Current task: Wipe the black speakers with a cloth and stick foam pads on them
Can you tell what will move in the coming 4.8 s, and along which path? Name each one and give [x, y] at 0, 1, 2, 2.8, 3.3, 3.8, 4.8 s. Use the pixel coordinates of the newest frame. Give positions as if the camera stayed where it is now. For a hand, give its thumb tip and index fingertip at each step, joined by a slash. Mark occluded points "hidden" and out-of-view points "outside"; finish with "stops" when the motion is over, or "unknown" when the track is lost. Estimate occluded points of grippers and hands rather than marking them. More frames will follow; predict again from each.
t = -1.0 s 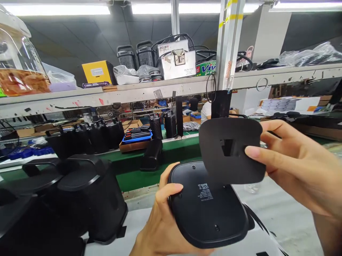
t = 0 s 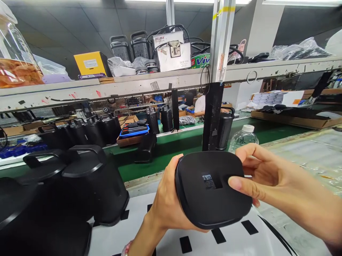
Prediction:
black speaker with handle: [209, 191] [210, 191] [211, 192] [213, 193] [214, 195] [205, 189] [163, 164]
black foam pad with cutout: [215, 188] [214, 189] [215, 190] [217, 192] [217, 193] [206, 187] [154, 149]
left hand: [213, 232]/[175, 159] [215, 231]/[177, 157] [217, 234]/[178, 158] [219, 234]/[183, 159] [218, 235]/[182, 161] [211, 230]/[186, 167] [166, 164]/[140, 143]
right hand: [230, 183]/[239, 171] [231, 189]/[240, 174] [232, 193]/[242, 175] [230, 189]/[240, 174] [224, 171]/[233, 175] [228, 158]/[246, 173] [183, 133]/[178, 130]

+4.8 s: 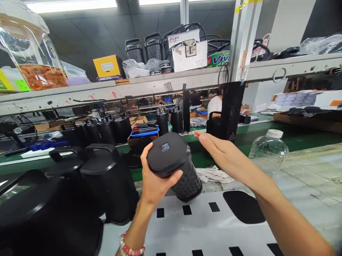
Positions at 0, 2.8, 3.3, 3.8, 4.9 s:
black speaker with handle: [176, 169] hidden [211, 185] [195, 194] hidden

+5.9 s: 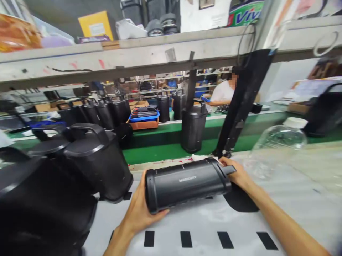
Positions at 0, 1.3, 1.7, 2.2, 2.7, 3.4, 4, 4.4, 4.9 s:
black speaker with handle: [188, 185] [197, 183] [194, 182] [191, 183] [190, 183] [191, 182] [192, 182] [197, 181] [201, 184]
white wiping cloth: [200, 158] [170, 179] [195, 200] [167, 178] [169, 179] [170, 181] [169, 182] [167, 197] [167, 192]
left hand: [162, 205]/[143, 169] [172, 218]/[149, 172] [170, 214]/[149, 169] [171, 216]/[150, 170] [170, 215]/[150, 169] [171, 216]/[152, 169] [171, 215]/[151, 169] [171, 217]/[150, 169] [168, 216]/[150, 172]
right hand: [220, 163]/[223, 165] [165, 199]/[151, 192] [187, 200]/[177, 200] [159, 186]/[163, 177] [162, 186]/[161, 178] [162, 185]/[164, 182] [161, 186]/[165, 182] [164, 201]/[160, 188] [160, 199]/[159, 184]

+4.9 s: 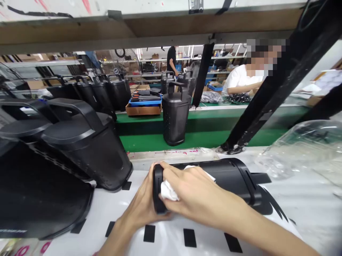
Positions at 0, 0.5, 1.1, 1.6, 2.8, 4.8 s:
black speaker with handle: [211, 183] [208, 189] [208, 185] [204, 187] [217, 209] [240, 233]
white wiping cloth: [171, 189] [223, 138] [180, 172] [204, 166] [268, 197] [254, 225]
left hand: [169, 212]/[152, 166] [169, 208]/[155, 164] [173, 207]/[154, 162] [172, 208]/[154, 162] [176, 233]/[167, 172] [185, 255]/[178, 191]
right hand: [164, 199]/[162, 180] [201, 144]/[205, 120] [163, 183]/[158, 166] [189, 181]/[180, 162] [278, 195]/[263, 201] outside/[209, 226]

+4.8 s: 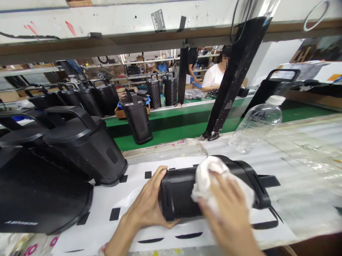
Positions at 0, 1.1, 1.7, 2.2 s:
black speaker with handle: [209, 190] [218, 191] [158, 155] [160, 147]
white wiping cloth: [216, 181] hidden [149, 90] [166, 88]
left hand: [175, 217]/[164, 169] [177, 210]/[177, 192] [166, 178]/[157, 159] [137, 161]/[151, 161]

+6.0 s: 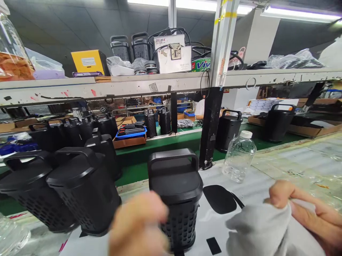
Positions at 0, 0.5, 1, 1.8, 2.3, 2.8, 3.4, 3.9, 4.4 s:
black speaker with handle: [176, 201] [176, 201] [179, 200] [176, 198] [156, 187] [154, 186] [157, 187] [153, 187] [153, 187]
white wiping cloth: [265, 231] [260, 162] [258, 127] hidden hidden hidden [171, 155] [165, 173] [213, 178]
clear plastic bottle with white cap: [239, 157] [239, 157] [240, 154] hidden hidden hidden [222, 164] stops

